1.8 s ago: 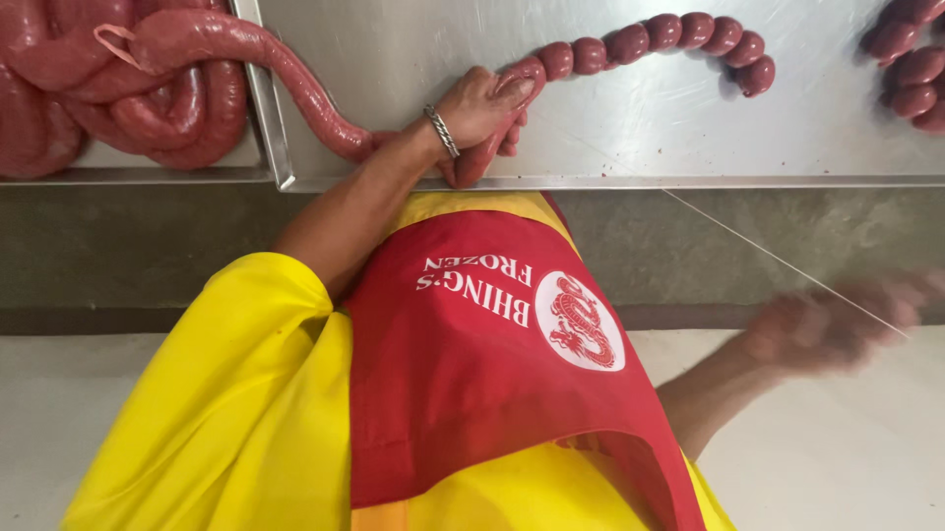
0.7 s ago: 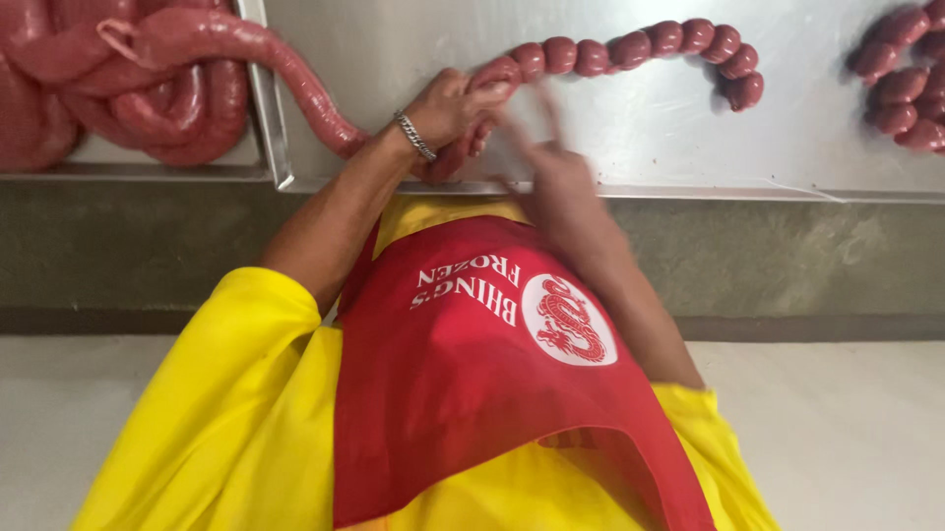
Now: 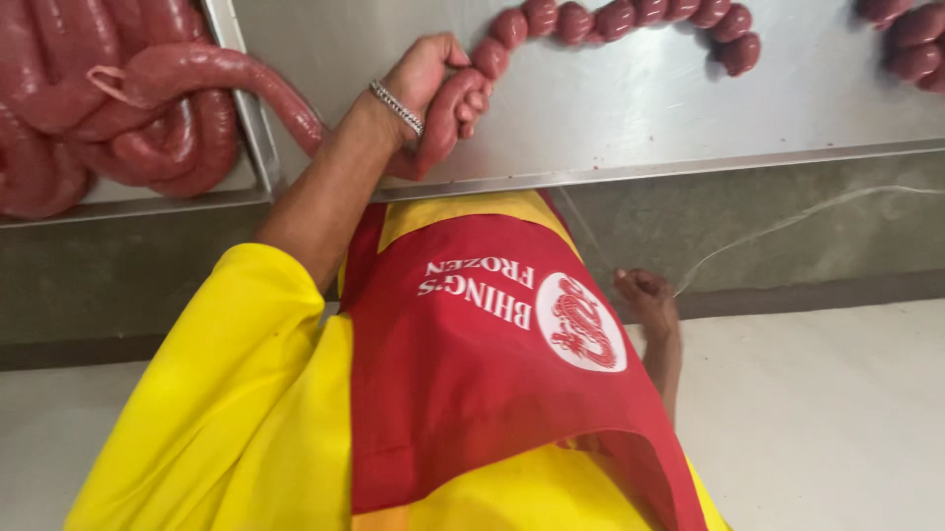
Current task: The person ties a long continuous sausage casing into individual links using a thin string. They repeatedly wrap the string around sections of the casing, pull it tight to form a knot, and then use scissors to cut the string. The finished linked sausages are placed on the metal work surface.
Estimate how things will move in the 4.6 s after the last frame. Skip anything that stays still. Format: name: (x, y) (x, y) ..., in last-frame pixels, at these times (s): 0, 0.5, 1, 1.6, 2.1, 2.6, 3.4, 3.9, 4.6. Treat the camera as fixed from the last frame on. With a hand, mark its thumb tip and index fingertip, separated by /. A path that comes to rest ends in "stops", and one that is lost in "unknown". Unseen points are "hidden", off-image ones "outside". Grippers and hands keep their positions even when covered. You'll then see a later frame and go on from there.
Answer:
chain of tied sausage links: (613, 21) (570, 31) (561, 26) (552, 18) (539, 3) (588, 44) (456, 39) (467, 36) outside
long red stuffed sausage casing: (283, 100) (287, 99) (283, 104) (257, 98) (288, 85) (301, 105) (302, 102) (309, 97) (307, 92)
thin white string: (694, 270) (713, 251) (742, 222) (677, 234) (737, 107) (732, 115) (523, 151) hidden hidden
left hand: (472, 51)/(484, 84) (463, 88)/(464, 109) (455, 92)/(455, 132) (404, 97)/(436, 97) (426, 83)/(427, 113) (477, 155)/(475, 124) (427, 85)/(440, 127) (440, 94)/(438, 128) (429, 101)/(431, 119)
right hand: (637, 275)/(636, 273) (615, 52)/(639, 8) (779, 243)/(781, 220) (687, 242)/(676, 243) (504, 73)/(471, 21) (523, 145)/(488, 37) (537, 179)/(523, 143) (646, 244)/(634, 232) (675, 143)/(705, 121)

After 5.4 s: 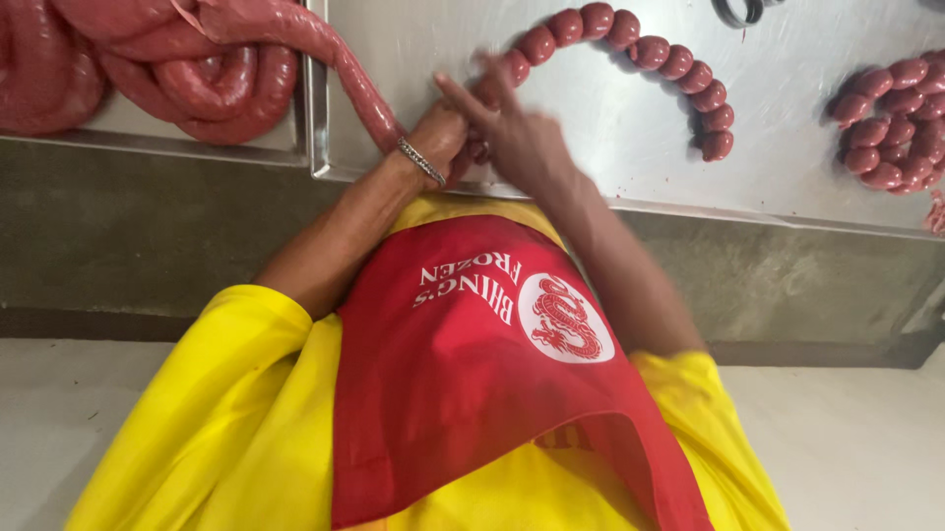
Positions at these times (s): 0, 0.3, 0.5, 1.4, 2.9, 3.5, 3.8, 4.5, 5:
chain of tied sausage links: (622, 28) (624, 31) (637, 40) (664, 29) (636, 22) (559, 5) (536, 17) (510, 1) (494, 9)
long red stuffed sausage casing: (354, 81) (358, 80) (352, 83) (364, 69) (324, 58) (261, 49) (282, 61) (284, 66) (287, 71)
thin white string: hidden (760, 252) (671, 272) (755, 183) (697, 253) (436, 129) (430, 136) (416, 135) (405, 133)
black-handled scissors: (743, 9) (743, 9) (743, 9) (743, 9) (743, 9) outside (675, 18) (443, 137) (459, 145)
left hand: (485, 100)/(489, 118) (481, 103)/(472, 121) (478, 98)/(466, 113) (508, 114)/(499, 140) (483, 90)/(491, 101) (391, 79)/(402, 89) (388, 80)/(405, 77) (394, 79)/(412, 82) (395, 82)/(408, 91)
right hand: (501, 139)/(491, 88) (733, 259)/(717, 250) (631, 292)/(622, 287) (628, 87)/(650, 54) (726, 265)/(720, 282) outside (672, 63)/(667, 42) (495, 187)/(486, 172) (481, 176)/(499, 181)

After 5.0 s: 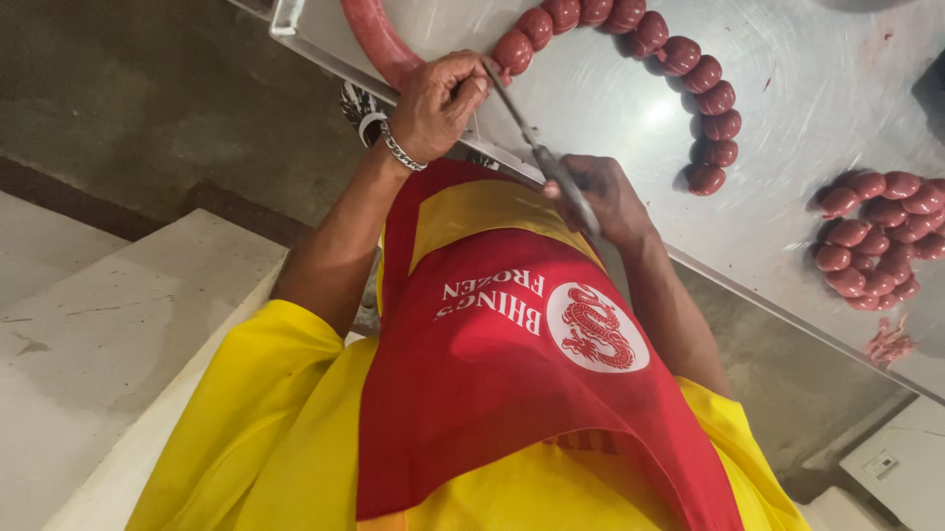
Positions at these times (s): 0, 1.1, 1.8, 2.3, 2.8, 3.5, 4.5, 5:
chain of tied sausage links: (650, 32) (728, 48) outside outside stops
long red stuffed sausage casing: (376, 37) outside (561, 78) (581, 98) (588, 106) (533, 108) (535, 108) (525, 106)
thin white string: (477, 127) hidden hidden hidden (668, 318) (543, 164) (592, 151) (615, 144)
black-handled scissors: (542, 153) outside stops
left hand: (481, 73)/(491, 85) (507, 70)/(513, 80) (664, 163)/(656, 173) (668, 146)/(672, 158) (709, 173)/(700, 190) (660, 177)/(669, 143) (672, 167)/(678, 127) (652, 174)/(681, 123)
right hand: (546, 187)/(555, 195) (669, 67)/outside outside (624, 219)/(613, 194) (730, 362)/(711, 357) (660, 198)/(657, 167) (663, 211)/(665, 198) (680, 152)/(674, 152)

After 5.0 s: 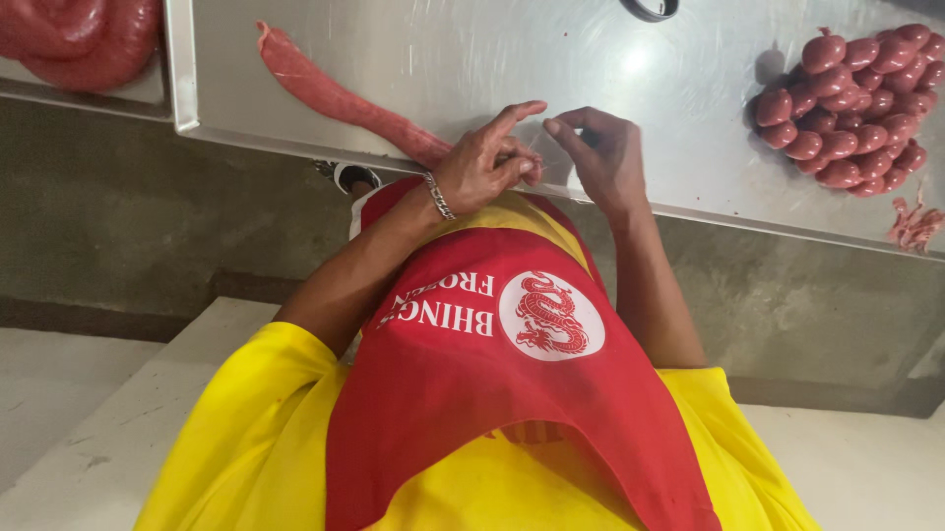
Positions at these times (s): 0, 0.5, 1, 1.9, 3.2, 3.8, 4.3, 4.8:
long red stuffed sausage casing: (387, 125) (391, 118) (378, 118) (418, 127) (589, 136) (605, 139) (546, 151) (497, 154)
thin white string: (537, 136) (572, 179) (602, 176) (652, 170) (652, 170) (652, 170) (594, 177) (597, 197)
left hand: (529, 161)/(542, 106) (523, 124)/(528, 141) (508, 164)/(509, 116) (447, 149)/(429, 121) (409, 78)/(412, 73) (534, 156)/(537, 123) (485, 171)/(459, 155) (567, 168)/(565, 120)
right hand: (551, 134)/(550, 135) (603, 195)/(602, 191) (744, 160)/(726, 174) (450, 132)/(462, 105) (503, 159)/(516, 107) (645, 199)/(690, 175) (662, 206)/(667, 211) (659, 221)/(682, 205)

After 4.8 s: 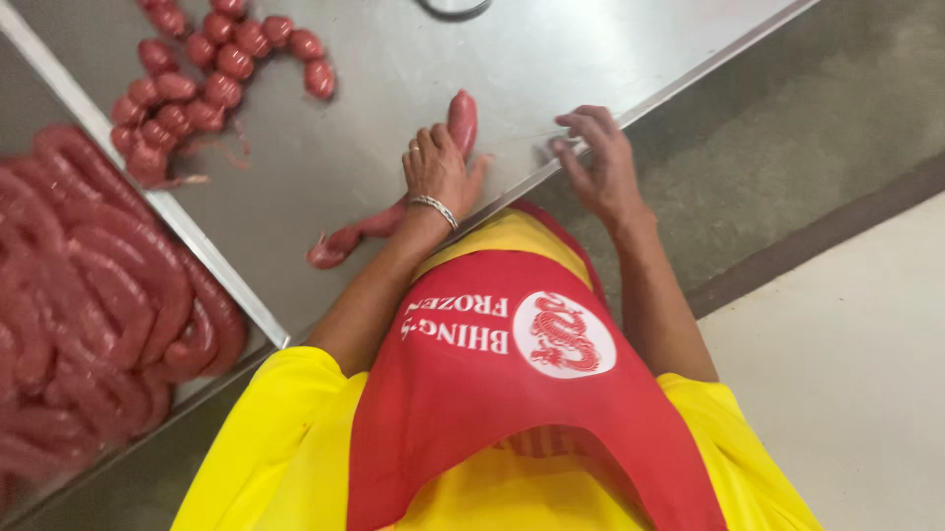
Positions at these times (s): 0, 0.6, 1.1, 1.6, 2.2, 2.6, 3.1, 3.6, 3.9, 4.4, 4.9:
long red stuffed sausage casing: (413, 199) (424, 198) (434, 187) (444, 189) (446, 177) (444, 182) (457, 172) (453, 176) (454, 177) (442, 170) (441, 185)
thin white string: (554, 139) (592, 176) (656, 155) (504, 152) (682, 240) (680, 223) (618, 190) (542, 149) (731, 183) (738, 189) (637, 140)
left hand: (474, 160)/(440, 131) (463, 144)/(467, 150) (481, 129)/(491, 149) (487, 120)/(485, 148) (481, 119)/(486, 144) (487, 140)/(499, 121) (465, 110)/(485, 133) (469, 112)/(486, 131) (478, 122)/(486, 146) (450, 100)/(486, 119) (463, 111)/(468, 146)
right hand: (556, 143)/(561, 115) (649, 154)/(631, 158) (717, 116)/(724, 84) (517, 183)/(500, 142) (646, 276)/(643, 282) (664, 242)/(658, 246) (572, 108)/(543, 44) (572, 172)/(558, 134) (696, 220)/(685, 219) (710, 203)/(703, 209) (508, 191)/(485, 136)

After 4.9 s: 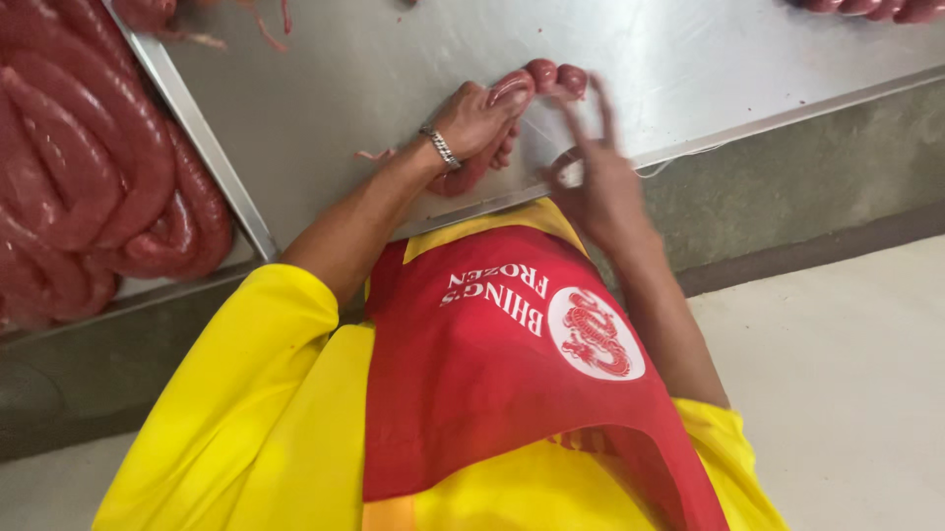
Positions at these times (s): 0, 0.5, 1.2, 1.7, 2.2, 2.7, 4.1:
long red stuffed sausage casing: (475, 159) (478, 145) (482, 153) (487, 150) (497, 119) (492, 116) (492, 90)
thin white string: (657, 168) (687, 280) (674, 250) (665, 227) (685, 235) hidden hidden
left hand: (524, 91)/(515, 128) (504, 91)/(510, 115) (515, 102)/(522, 114) (520, 92)/(520, 125) (492, 77)/(527, 93) (516, 104)/(514, 132) (499, 79)/(514, 99)
right hand: (545, 186)/(542, 125) (641, 302)/(634, 303) (547, 110)/(527, 58) (737, 267)/(738, 257) (681, 255)/(680, 264) (525, 152)/(486, 115) (603, 92)/(641, 13)

